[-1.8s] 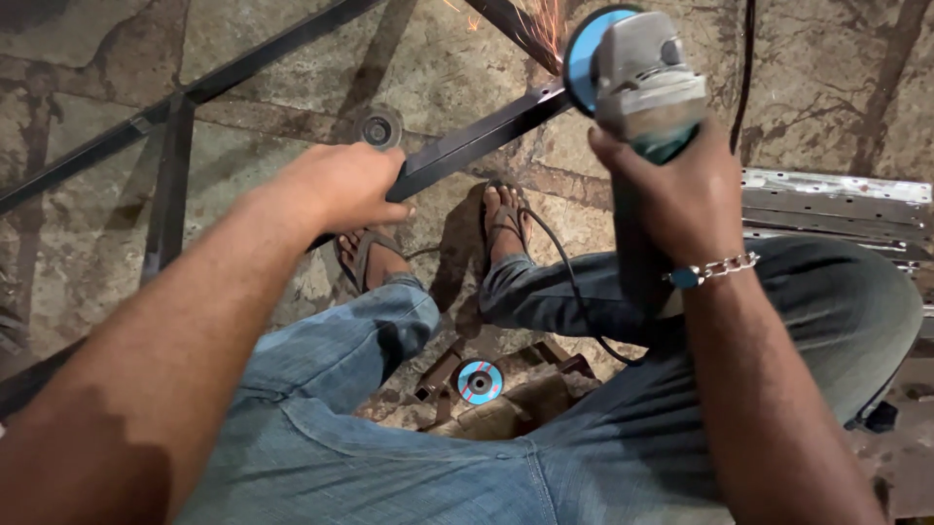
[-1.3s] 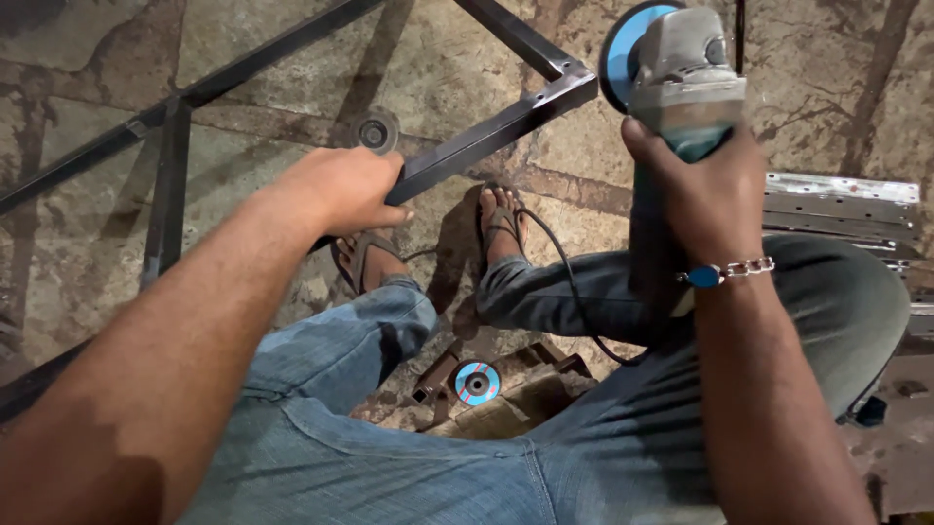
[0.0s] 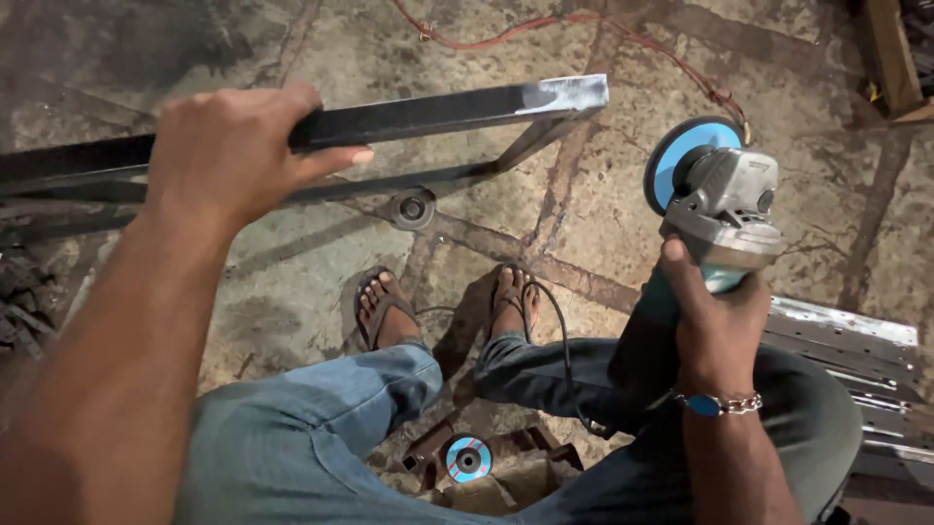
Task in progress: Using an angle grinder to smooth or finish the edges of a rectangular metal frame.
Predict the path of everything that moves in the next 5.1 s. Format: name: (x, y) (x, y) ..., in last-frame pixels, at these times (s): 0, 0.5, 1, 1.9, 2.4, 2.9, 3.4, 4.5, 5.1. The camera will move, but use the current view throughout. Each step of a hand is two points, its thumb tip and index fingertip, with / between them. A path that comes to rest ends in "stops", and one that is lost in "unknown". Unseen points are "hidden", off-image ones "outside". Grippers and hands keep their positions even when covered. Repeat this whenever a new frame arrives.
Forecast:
angle grinder with blue disc: (708, 248) (712, 241) (682, 248) (697, 262) (728, 293) (671, 256) (612, 246) (574, 241) (604, 244)
rectangular dark metal frame: (80, 187) (75, 202) (85, 191) (51, 307) (137, 230) (142, 213) (154, 245) (135, 228) (137, 233)
left hand: (367, 168)/(301, 128) (364, 186)/(302, 161) (371, 128)/(289, 111) (411, 165)/(332, 125) (433, 123)/(379, 99) (441, 118)/(367, 132) (444, 127)/(376, 128) (422, 114)/(354, 124) (422, 119)/(361, 120)
right hand: (672, 248)/(688, 226) (677, 246)/(708, 218) (632, 259)/(666, 224) (709, 237)/(727, 215) (673, 293)/(722, 271) (618, 259)/(671, 242) (565, 244)/(616, 230) (542, 235)/(591, 223) (560, 239)/(605, 226)

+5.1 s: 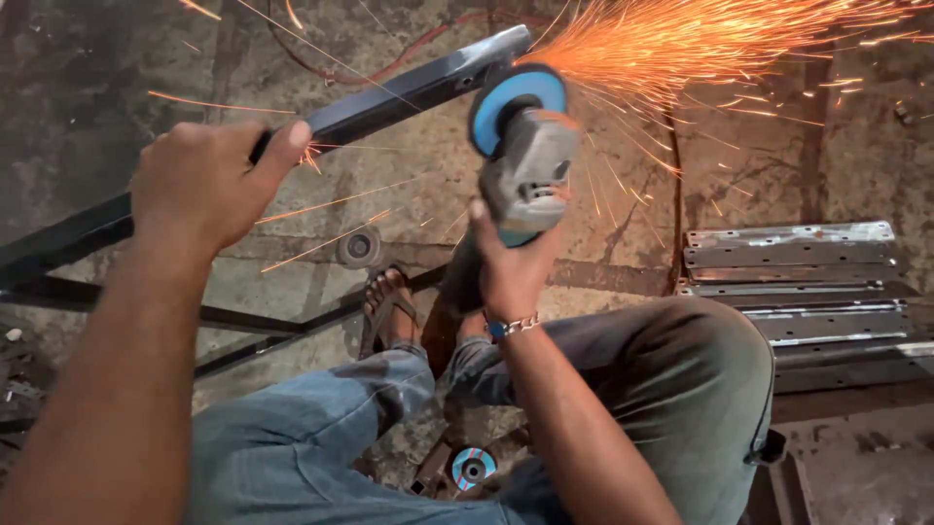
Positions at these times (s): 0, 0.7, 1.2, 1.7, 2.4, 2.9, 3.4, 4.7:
angle grinder with blue disc: (518, 201) (583, 206) (566, 203) (562, 203) (560, 206) (560, 203) (556, 200) (542, 195)
rectangular dark metal frame: (80, 296) (90, 341) (123, 365) (139, 366) (141, 372) (140, 377) (139, 375) (125, 379)
left hand: (304, 136)/(264, 153) (346, 181)/(277, 194) (363, 197)/(303, 214) (383, 202)/(312, 227) (389, 203)/(327, 222) (390, 205)/(326, 221) (388, 206)/(324, 224) (375, 199)/(309, 215)
right hand: (472, 207)/(518, 185) (556, 203)/(577, 190) (541, 205)/(562, 190) (537, 198)/(544, 188) (544, 198)/(544, 186) (540, 198)/(545, 188) (532, 199)/(537, 188) (522, 195)/(525, 182)

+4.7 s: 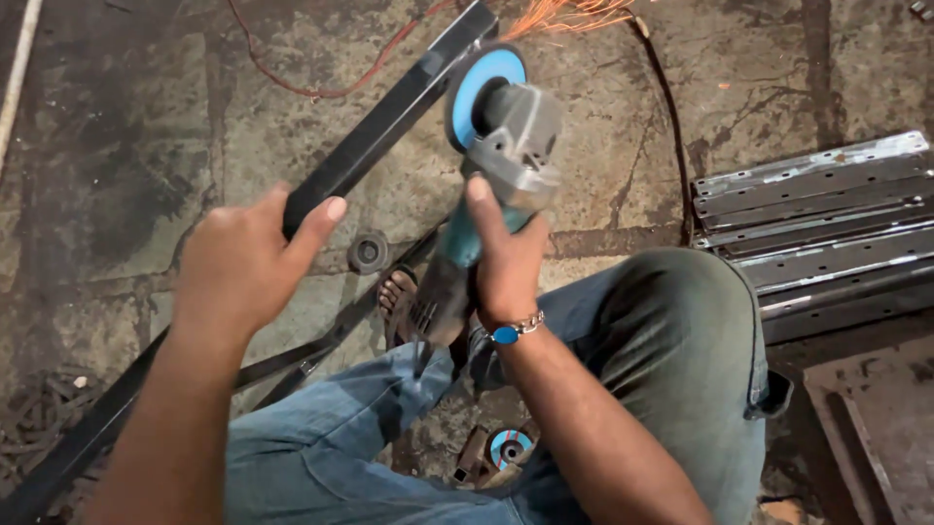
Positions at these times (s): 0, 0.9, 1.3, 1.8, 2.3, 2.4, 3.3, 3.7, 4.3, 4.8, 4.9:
angle grinder with blue disc: (504, 182) (642, 177) (658, 183) (647, 213) (640, 199) (646, 193) (588, 159) (558, 146) (532, 204) (402, 196) (363, 213)
rectangular dark metal frame: (124, 394) (134, 380) (174, 360) (252, 176) (316, 24) (335, 35) (445, 127) (430, 117) (416, 132) stops
left hand: (341, 205)/(285, 228) (326, 172)/(281, 186) (341, 164)/(293, 170) unknown
right hand: (481, 184)/(489, 172) (659, 169)/(634, 169) (693, 172)/(689, 134) (683, 192)/(667, 155) (672, 195)/(657, 160) (678, 187)/(652, 164) (610, 145)/(587, 136) (576, 132)/(559, 133) (518, 200)/(528, 176) (394, 184)/(397, 172) (344, 200)/(357, 190)

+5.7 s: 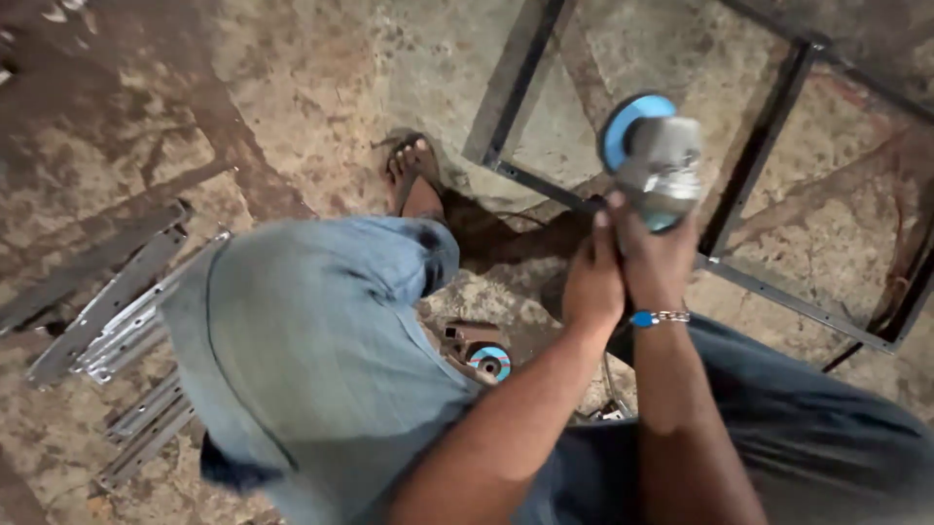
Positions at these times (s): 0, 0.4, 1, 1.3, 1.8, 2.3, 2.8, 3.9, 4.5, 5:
angle grinder with blue disc: (652, 187) (579, 207) (575, 211) (579, 208) (577, 211) (573, 200) (570, 200) (567, 206) (560, 208) (559, 212)
left hand: (601, 220)/(608, 243) (561, 242)/(565, 252) (557, 243)/(568, 262) (554, 234)/(563, 261) (562, 245)/(574, 264) (563, 234)/(580, 235) (560, 231)/(583, 238) (549, 233)/(575, 228) (549, 238)/(577, 225) (548, 243)/(570, 238)
right hand: (622, 198)/(660, 189) (554, 217)/(591, 220) (548, 217)/(581, 213) (552, 215)/(587, 212) (549, 215)/(590, 209) (542, 206)/(581, 189) (540, 210)/(581, 185) (544, 221)/(575, 195) (543, 225)/(569, 196) (535, 226)/(567, 198)

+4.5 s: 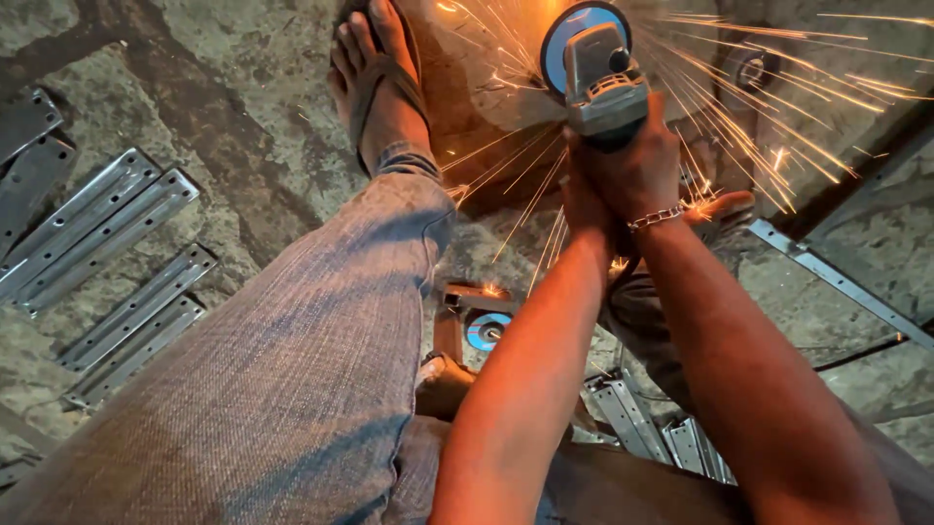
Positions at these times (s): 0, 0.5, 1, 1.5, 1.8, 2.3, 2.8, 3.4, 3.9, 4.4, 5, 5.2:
angle grinder with blue disc: (606, 109) (595, 104) (580, 104) (584, 109) (597, 107) (582, 107) (612, 94) (607, 103) (610, 97) (635, 107) (646, 105) (638, 98)
left hand: (562, 146)/(606, 139) (551, 138)/(580, 136) (539, 137)/(573, 152) (574, 156)/(576, 145) (568, 151)/(581, 148) (555, 134)/(591, 125) (576, 137)/(610, 135) (566, 137)/(606, 130) (579, 131)/(611, 116) (590, 147)/(618, 153) (593, 142)/(601, 157) (601, 153)/(595, 157)
right hand: (568, 132)/(633, 104) (553, 122)/(624, 98) (539, 118)/(607, 95) (555, 128)/(614, 106) (561, 126)/(628, 102) (550, 123)/(617, 92) (566, 116)/(633, 88) (570, 125)/(632, 96) (575, 116)/(637, 96) (590, 123)/(653, 107) (602, 113)/(668, 100) (593, 108)/(656, 105)

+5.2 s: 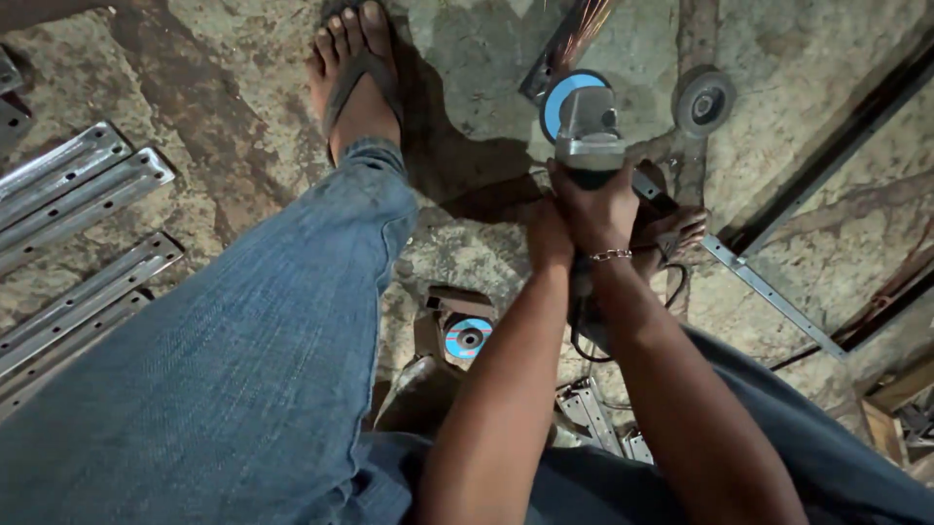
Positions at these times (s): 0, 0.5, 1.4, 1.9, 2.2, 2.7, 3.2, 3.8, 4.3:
angle grinder with blue disc: (590, 152) (605, 152) (611, 143) (619, 151) (619, 145) (626, 145) (629, 137) (608, 137) (608, 145)
left hand: (561, 202)/(556, 205) (558, 189)/(568, 207) (560, 174)/(571, 199) (570, 183)/(575, 187) (567, 177)/(574, 197) (575, 181)/(577, 193) (567, 165)/(560, 167) (564, 176)/(587, 179) (567, 172)/(603, 170)
right hand: (552, 166)/(608, 159) (566, 166)/(621, 160) (576, 153)/(629, 157) (577, 160)/(636, 167) (576, 160)/(640, 167) (579, 156)/(639, 167) (586, 140)/(645, 143) (565, 151)/(639, 140) (567, 161)/(637, 145)

